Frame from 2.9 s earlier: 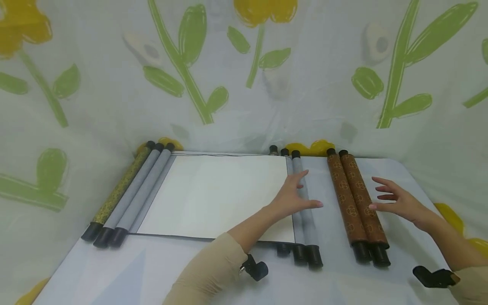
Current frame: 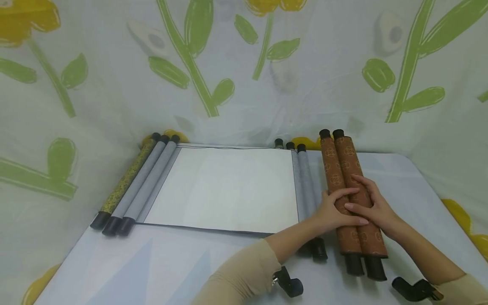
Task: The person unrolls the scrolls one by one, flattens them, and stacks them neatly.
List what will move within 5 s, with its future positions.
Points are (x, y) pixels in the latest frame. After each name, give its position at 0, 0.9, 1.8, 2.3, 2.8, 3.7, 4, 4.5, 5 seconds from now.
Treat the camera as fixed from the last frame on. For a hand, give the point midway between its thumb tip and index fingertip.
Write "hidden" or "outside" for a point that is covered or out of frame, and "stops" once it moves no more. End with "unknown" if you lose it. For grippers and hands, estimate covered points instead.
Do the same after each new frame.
brown patterned scroll: (348, 195) (319, 193) (297, 194) (292, 192) (289, 194) (287, 196) (285, 194) (286, 196) (282, 197)
left hand: (361, 205) (332, 203) (303, 197) (296, 191) (280, 190) (269, 188) (271, 188) (259, 186) (257, 188)
right hand: (349, 189) (316, 186) (302, 181) (295, 182) (301, 182) (305, 182) (301, 182) (311, 182) (308, 184)

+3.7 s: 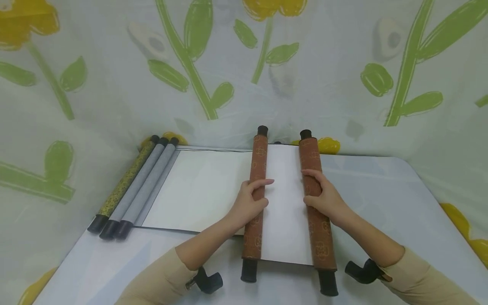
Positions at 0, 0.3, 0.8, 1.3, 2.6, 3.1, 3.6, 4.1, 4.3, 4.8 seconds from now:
brown patterned scroll: (285, 199) (283, 197) (285, 199) (281, 201) (278, 201) (275, 201) stops
left hand: (268, 192) (269, 192) (258, 189) (256, 191) (235, 189) (231, 189) (225, 186) (226, 185) (222, 183) (216, 185)
right hand: (304, 185) (300, 186) (310, 186) (307, 187) (319, 185) (315, 186) (325, 183) (322, 182) (324, 181) (327, 183)

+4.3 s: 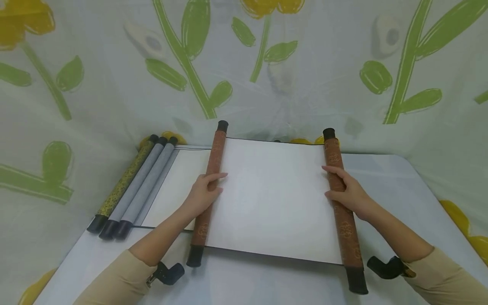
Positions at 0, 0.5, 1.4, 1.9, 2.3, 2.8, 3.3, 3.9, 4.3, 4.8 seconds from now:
brown patterned scroll: (274, 195) (273, 198) (270, 198) (268, 198) (269, 200) (268, 198) (268, 198) (264, 195) (256, 192) (242, 184)
left hand: (221, 183) (215, 184) (202, 183) (199, 182) (194, 182) (192, 183) (184, 180) (183, 178) (174, 172) (165, 165)
right hand: (323, 180) (326, 182) (332, 181) (332, 184) (336, 184) (337, 183) (343, 184) (339, 183) (339, 179) (321, 169)

